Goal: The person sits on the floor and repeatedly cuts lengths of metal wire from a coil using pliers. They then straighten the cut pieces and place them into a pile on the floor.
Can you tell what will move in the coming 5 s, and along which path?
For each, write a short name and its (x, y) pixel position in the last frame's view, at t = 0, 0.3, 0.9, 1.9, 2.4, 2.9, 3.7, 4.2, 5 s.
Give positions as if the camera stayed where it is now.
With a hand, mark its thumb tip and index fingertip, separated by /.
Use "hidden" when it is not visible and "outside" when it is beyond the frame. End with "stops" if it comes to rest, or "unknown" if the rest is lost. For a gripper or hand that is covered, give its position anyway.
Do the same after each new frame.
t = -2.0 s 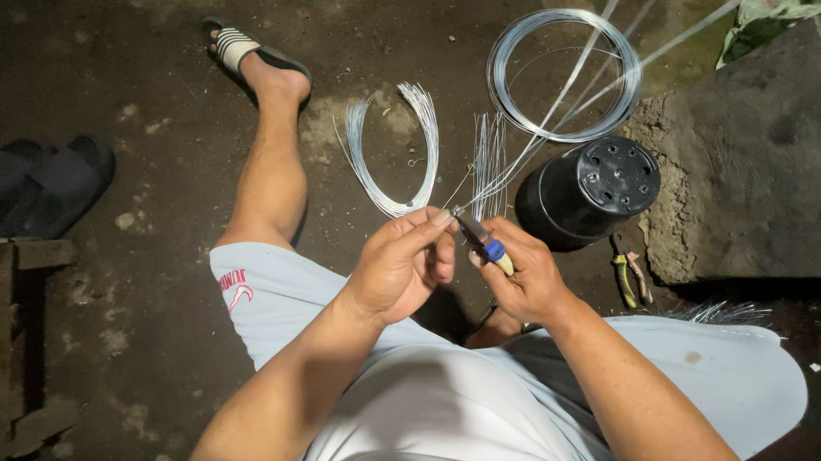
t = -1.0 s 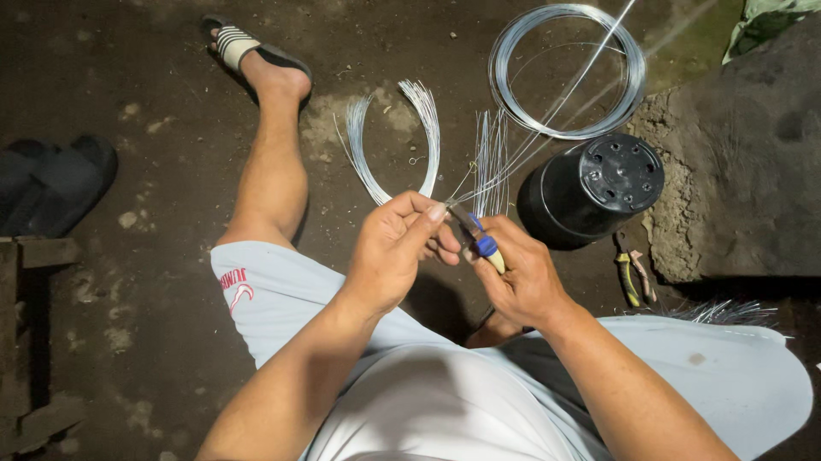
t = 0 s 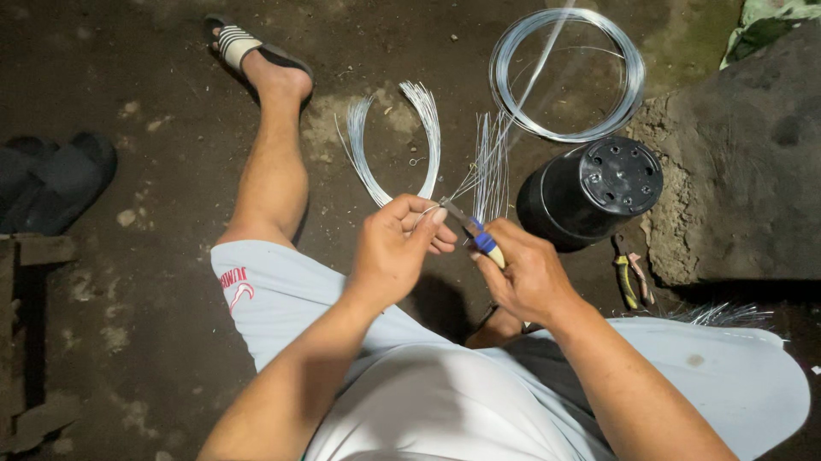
three-strand wire hanger with hook: (517, 115) (543, 122) (571, 143) (567, 123) (548, 129) (542, 128) (542, 125) (541, 127) (527, 118)
left hand: (438, 212)/(443, 214) (434, 215)/(436, 200) (431, 224)/(436, 205) (434, 225)/(434, 213) (436, 222)/(438, 220) (442, 219)/(446, 227) (437, 217)/(450, 229) (437, 219)/(449, 232) (444, 216)/(455, 227)
right hand: (477, 256)/(480, 244) (482, 257)/(478, 240) (473, 270)/(467, 259) (473, 272)/(475, 249) (472, 271)/(477, 255) (477, 269)/(477, 249) (477, 267)/(475, 252) (479, 267)/(480, 260) (483, 263)/(477, 247)

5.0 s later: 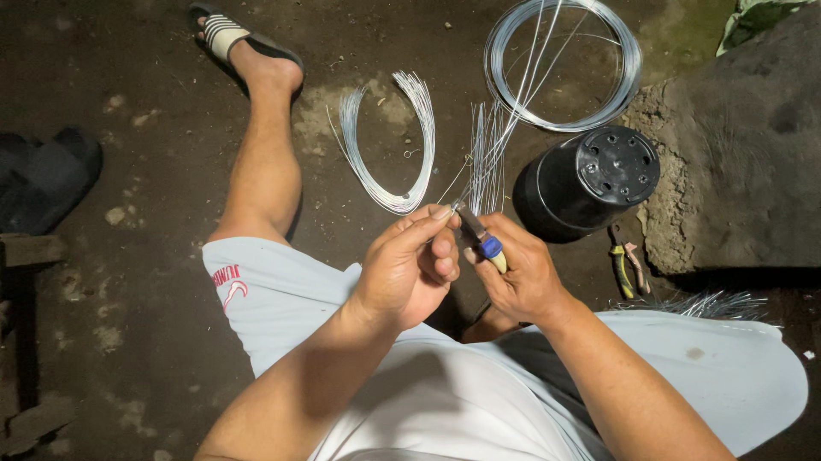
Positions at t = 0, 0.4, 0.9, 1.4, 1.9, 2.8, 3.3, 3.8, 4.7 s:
blue and cream handled pliers: (485, 241) (495, 227) (625, 158) (615, 162) stops
three-strand wire hanger with hook: (518, 110) (504, 117) (496, 92) (530, 115) (563, 108) outside hidden hidden hidden
left hand: (437, 212)/(449, 222) (445, 207)/(458, 211) (472, 217)/(482, 212) (470, 229)/(480, 229) (483, 231)/(494, 243) (449, 222)/(454, 226) (417, 252)/(407, 242) (402, 215)/(398, 198) (409, 185)/(409, 180)
right hand: (477, 258)/(471, 242) (491, 237)/(498, 229) (606, 177)/(631, 176) (522, 196)/(498, 190) (493, 203)/(485, 204) outside (716, 315)/(719, 316) (663, 279)/(672, 260) (512, 268)/(514, 257)

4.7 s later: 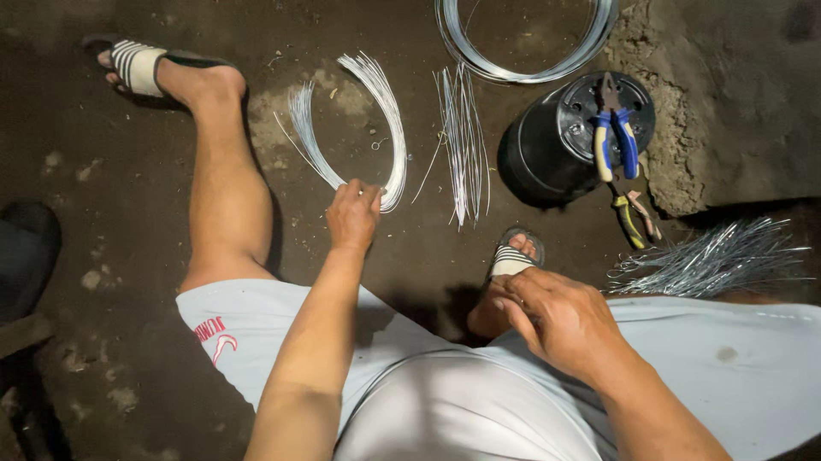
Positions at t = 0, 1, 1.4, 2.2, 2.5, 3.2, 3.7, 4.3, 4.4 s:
long thin bendable wire: hidden (482, 370) (444, 400) (400, 393) (470, 309) (442, 316) (403, 332) (382, 366) (382, 363)
left hand: (379, 194)/(378, 190) (342, 297)/(277, 265) (293, 253)/(315, 236) (387, 259)/(397, 243) (460, 323)/(463, 310) (414, 291)/(421, 281) (349, 264)/(367, 255) (114, 348)/(151, 343) (111, 353)/(152, 350)
right hand: (504, 306)/(505, 290) (509, 285)/(504, 255) (480, 308)/(472, 281) (438, 345)/(429, 323) (487, 307)/(493, 284) (455, 332)/(466, 288) (418, 341)/(417, 328) (498, 363)/(507, 358) (498, 359)/(508, 356)

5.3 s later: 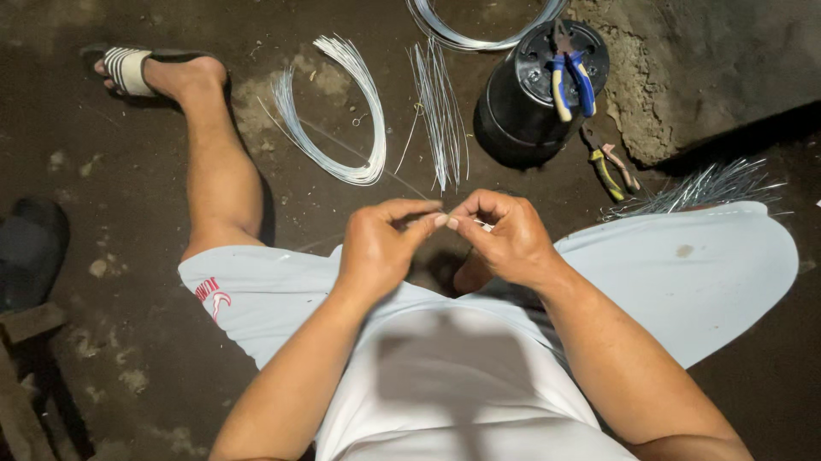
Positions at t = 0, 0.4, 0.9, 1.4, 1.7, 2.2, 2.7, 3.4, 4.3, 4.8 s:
long thin bendable wire: (417, 195) (397, 183) (404, 187) (434, 204) (417, 179) (400, 213) (432, 190) (417, 196) (432, 194) (506, 187)
left hand: (439, 221)/(434, 209) (434, 213)/(435, 212) (437, 224)/(437, 223) (437, 228)/(428, 240) (429, 228)/(423, 245) (436, 244)/(429, 252) (446, 233)/(441, 255) (437, 243)/(429, 253) (441, 205)/(449, 175) (428, 225)/(438, 223)
right hand: (453, 222)/(455, 228) (460, 222)/(452, 225) (454, 227)/(452, 235) (452, 240)/(461, 239) (453, 247)/(449, 230) (454, 251)/(451, 259) (466, 265)/(462, 236) (455, 244)/(454, 248) (465, 213)/(471, 200) (622, 92)/(682, 136)

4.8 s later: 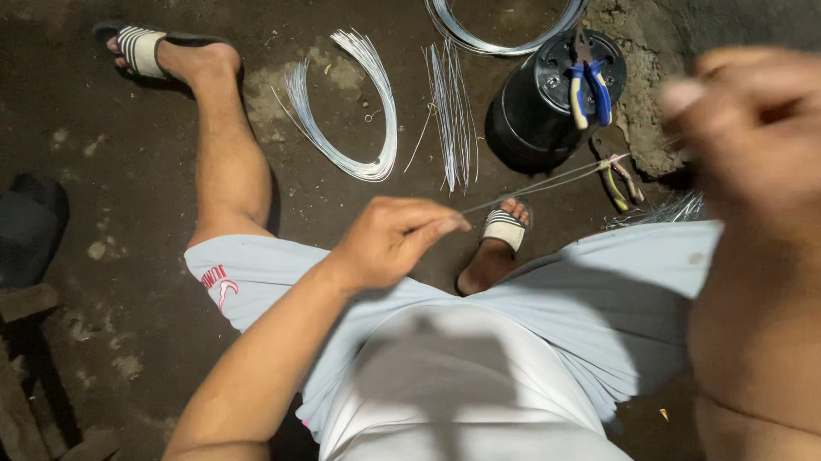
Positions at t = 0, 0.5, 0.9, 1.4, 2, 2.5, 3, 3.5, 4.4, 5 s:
long thin bendable wire: (532, 190) (399, 166) (365, 167) (364, 171) (393, 130) (409, 153) (433, 132) (445, 136) (453, 145) (441, 145)
straight thin wire piece: hidden hidden hidden hidden (418, 71) (441, 90) (449, 91) (454, 116) (461, 131) (453, 122)
left hand: (452, 224)/(461, 222) (389, 213)/(405, 216) (367, 212)/(384, 214) (372, 214)/(386, 209) (376, 214)/(389, 204) (375, 228)/(390, 231) (394, 221)/(420, 213) (407, 221)/(427, 230) (412, 221)/(429, 232) (398, 233)/(407, 247)

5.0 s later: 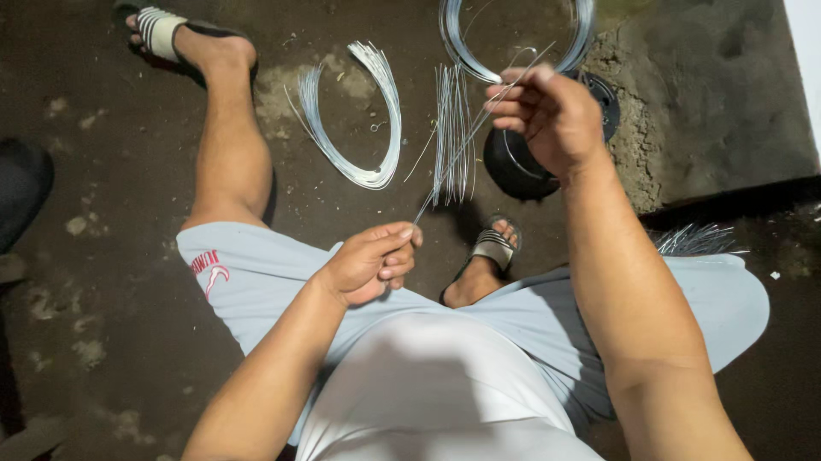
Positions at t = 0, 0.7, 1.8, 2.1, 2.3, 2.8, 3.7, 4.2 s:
long thin bendable wire: (459, 151) (453, 161) (452, 159) (447, 169) (444, 177) (443, 185) (437, 194) (445, 208)
straight thin wire piece: (473, 131) (465, 146) (458, 156) (454, 167) (453, 173) (451, 181) (441, 193) (452, 207)
left hand: (407, 231)/(414, 246) (407, 219)/(413, 215) (455, 167)/(456, 157) (449, 177)/(449, 164) (448, 182)/(448, 172) (446, 186)/(450, 174) (436, 198)/(437, 190) (443, 212)/(447, 202)
right hand: (548, 67)/(510, 74) (515, 97)/(507, 98) (472, 150)/(463, 154) (495, 141)/(488, 152) (500, 148)/(486, 159) (486, 161)/(483, 168) (461, 210)/(466, 202) (463, 227)/(457, 226)

